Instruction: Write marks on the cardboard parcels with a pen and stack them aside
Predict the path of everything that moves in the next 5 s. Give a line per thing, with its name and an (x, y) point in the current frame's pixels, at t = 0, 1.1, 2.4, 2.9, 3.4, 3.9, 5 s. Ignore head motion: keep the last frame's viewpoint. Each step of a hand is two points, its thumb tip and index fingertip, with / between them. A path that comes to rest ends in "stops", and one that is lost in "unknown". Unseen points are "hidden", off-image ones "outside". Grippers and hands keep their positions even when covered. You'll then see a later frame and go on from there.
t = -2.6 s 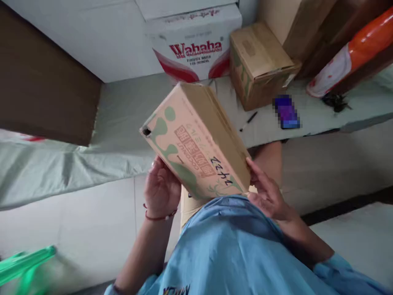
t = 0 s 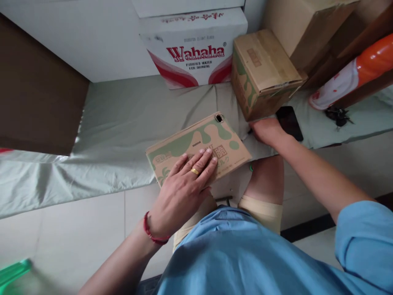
coconut-print cardboard box marked 2422: (198, 156) (188, 155) (188, 161) stops
pen with black grip: hidden (244, 109) (228, 115) (230, 115) (230, 116) (232, 116) (234, 118)
left hand: (208, 184)/(221, 160) (243, 163)/(244, 165) (209, 149)/(213, 150) stops
right hand: (255, 129)/(251, 129) (223, 112)/(225, 119) (214, 119)/(214, 124) (216, 119)/(216, 125) (216, 118)/(216, 123) (218, 117)/(218, 123) (218, 123)/(218, 130)

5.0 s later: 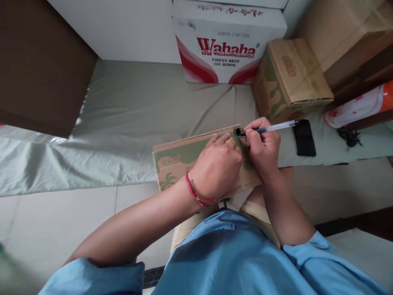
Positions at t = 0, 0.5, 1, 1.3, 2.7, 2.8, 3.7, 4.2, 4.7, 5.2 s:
coconut-print cardboard box marked 2422: (204, 162) (204, 163) (204, 162) (204, 162) (197, 165) (197, 165) (203, 164) (204, 164) (199, 168) (199, 169)
pen with black grip: (272, 128) (275, 128) (275, 128) (275, 128) (268, 141) stops
black smartphone: (304, 138) (304, 138) (304, 138) (304, 138) (313, 139) (310, 139) (298, 151) (285, 165) (266, 165) (281, 174)
left hand: (234, 154)/(233, 157) (234, 154)/(233, 157) (233, 155)/(233, 158) (233, 155)/(233, 158) (144, 183)/(137, 177) (146, 190)/(148, 190) (163, 185)/(174, 173) (172, 187)/(178, 174) (173, 187)/(180, 175) (169, 183)/(179, 169)
right hand: (249, 129)/(246, 136) (254, 130)/(250, 136) (255, 127)/(252, 132) (254, 126)/(251, 132) (293, 151)/(305, 142) (296, 149)/(317, 142) unknown

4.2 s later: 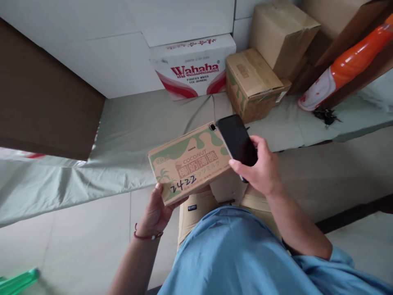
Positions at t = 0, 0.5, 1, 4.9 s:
coconut-print cardboard box marked 2422: (192, 162) (187, 166) (188, 167) (85, 100)
black smartphone: (237, 143) (217, 144) (224, 146) (277, 134)
left hand: (162, 181)/(171, 174) (163, 181)/(173, 175) (159, 178)/(171, 170) (128, 129)/(116, 123)
right hand: (232, 160)/(247, 140) (212, 161)/(230, 138) (217, 165)/(237, 141) (248, 108)/(276, 82)

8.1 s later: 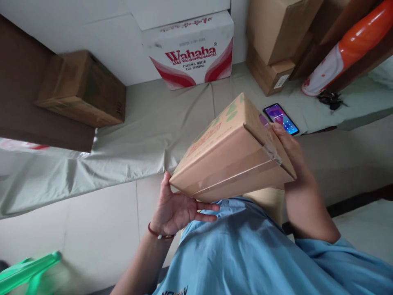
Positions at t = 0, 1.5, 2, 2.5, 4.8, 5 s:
coconut-print cardboard box with taped top: (233, 152) (237, 164) (246, 186) (244, 164) (208, 136) (207, 135)
pen with black grip: (240, 123) (240, 123) (240, 123) (240, 123) hidden (270, 67)
left hand: (168, 171)/(211, 180) (199, 215)/(189, 169) (205, 196)/(198, 175) unknown

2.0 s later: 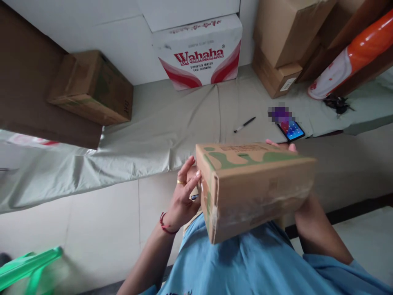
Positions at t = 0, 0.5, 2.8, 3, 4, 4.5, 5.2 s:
coconut-print cardboard box with taped top: (252, 187) (248, 165) (218, 136) stops
pen with black grip: (244, 125) (244, 125) hidden (275, 67) (200, 74) (200, 75) (212, 60)
right hand: (290, 140)/(267, 143) (284, 145)/(275, 140) unknown

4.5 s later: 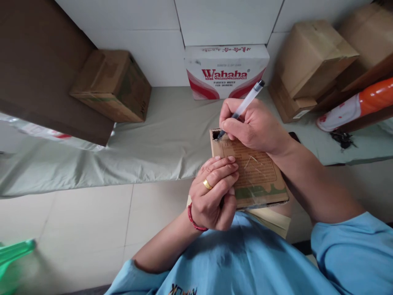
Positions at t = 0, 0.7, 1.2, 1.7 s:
coconut-print cardboard box with taped top: (251, 170) (250, 168) (250, 166) (251, 161)
pen with black grip: (242, 109) (255, 98) (269, 127) (263, 138)
black smartphone: (294, 138) (294, 138) (294, 138) (306, 143)
right hand: (217, 124)/(231, 129) (223, 106)/(234, 114) (266, 132)/(262, 130) (278, 149)/(281, 138)

